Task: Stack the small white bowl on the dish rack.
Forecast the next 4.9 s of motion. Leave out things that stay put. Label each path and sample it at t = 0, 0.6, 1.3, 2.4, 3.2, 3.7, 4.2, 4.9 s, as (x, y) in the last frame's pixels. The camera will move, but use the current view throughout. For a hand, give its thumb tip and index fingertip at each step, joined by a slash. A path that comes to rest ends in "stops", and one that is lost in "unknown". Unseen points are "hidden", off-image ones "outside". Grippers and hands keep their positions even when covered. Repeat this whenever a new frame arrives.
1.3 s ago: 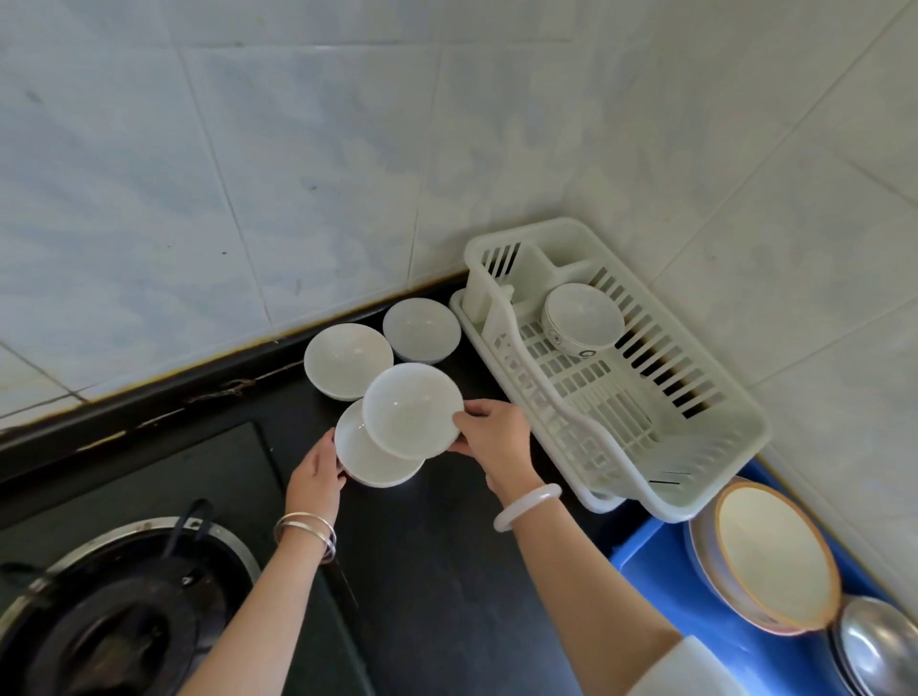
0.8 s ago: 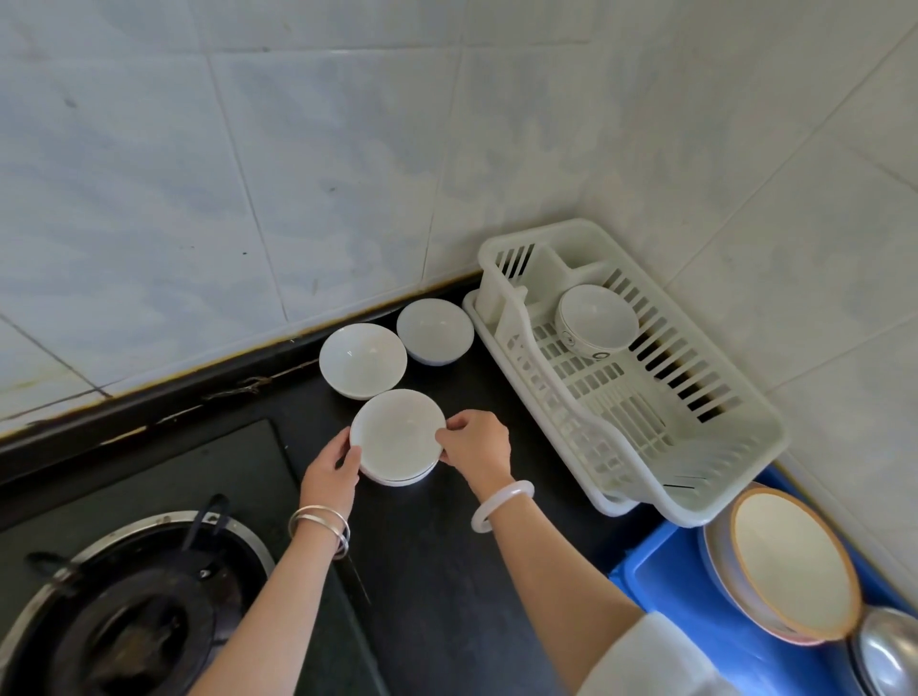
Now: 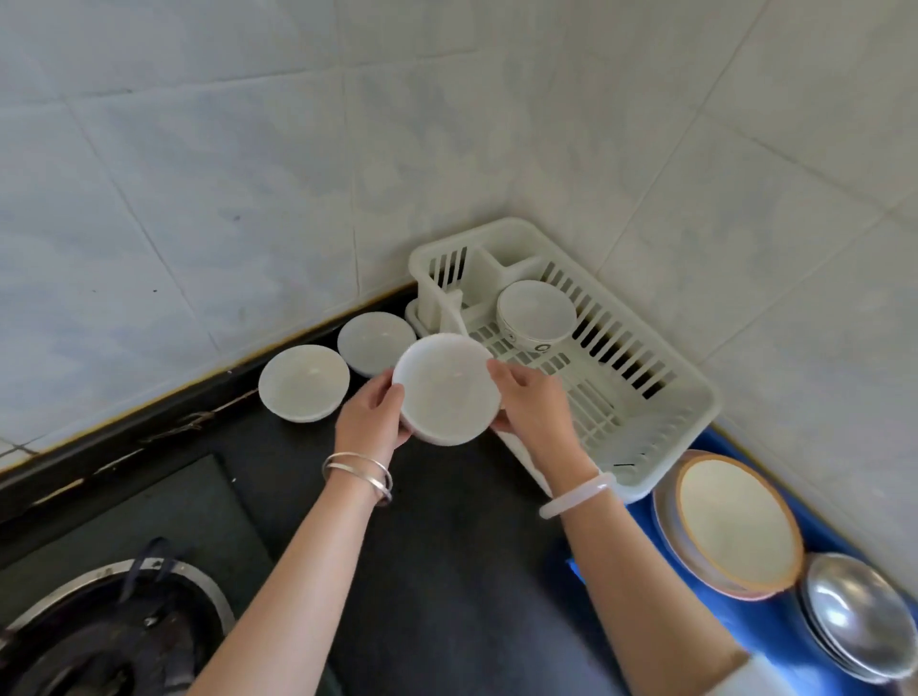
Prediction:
small white bowl: (446, 387) (612, 374) (612, 385) stops
white bowl with pink flowers: (498, 423) (608, 391) stops
shallow white bowl with blue trim: (376, 343) (376, 343) (376, 343) (376, 343) (378, 346) (327, 350) (307, 375) (361, 320)
shallow white bowl: (304, 383) (304, 383) (304, 383) (304, 383) (307, 383) (304, 389) (315, 389) (366, 336)
left hand: (402, 383)/(407, 366) (569, 371)/(580, 361) (575, 385)/(585, 377) (438, 378)/(435, 363) (288, 410)/(256, 386) (261, 387)/(271, 381) (273, 393)/(274, 383) (323, 343)/(322, 311)
right hand: (489, 363)/(481, 367) (648, 342)/(634, 371) (636, 364)/(641, 377) (493, 365)/(483, 375) (397, 366)/(401, 366) (366, 357)/(360, 358) (351, 375)/(352, 378) (397, 332)/(394, 315)

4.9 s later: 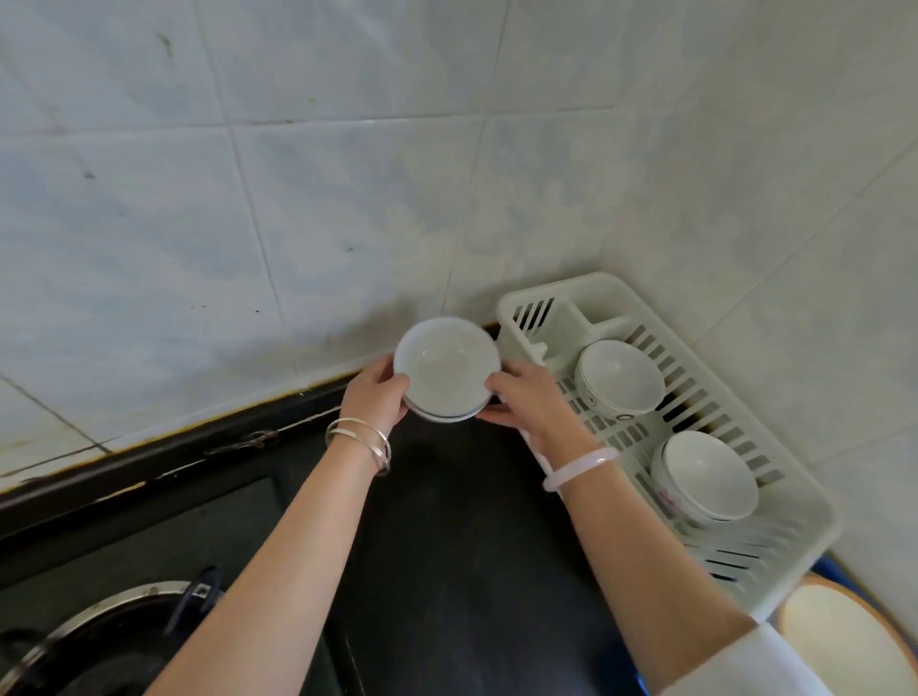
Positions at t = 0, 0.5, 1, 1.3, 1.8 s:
shallow white bowl with blue trim: (448, 366) (638, 395) (625, 444) (620, 445) (637, 451)
shallow white bowl: (446, 380) (626, 407) hidden hidden hidden
left hand: (405, 383)/(408, 349) (575, 383)/(584, 371) (584, 408)/(575, 405) (598, 411)/(593, 423) (609, 409)/(594, 400)
right hand: (482, 383)/(479, 363) (666, 429)/(659, 419) (642, 481)/(639, 484) (646, 477)/(640, 486) (694, 463)/(666, 466)

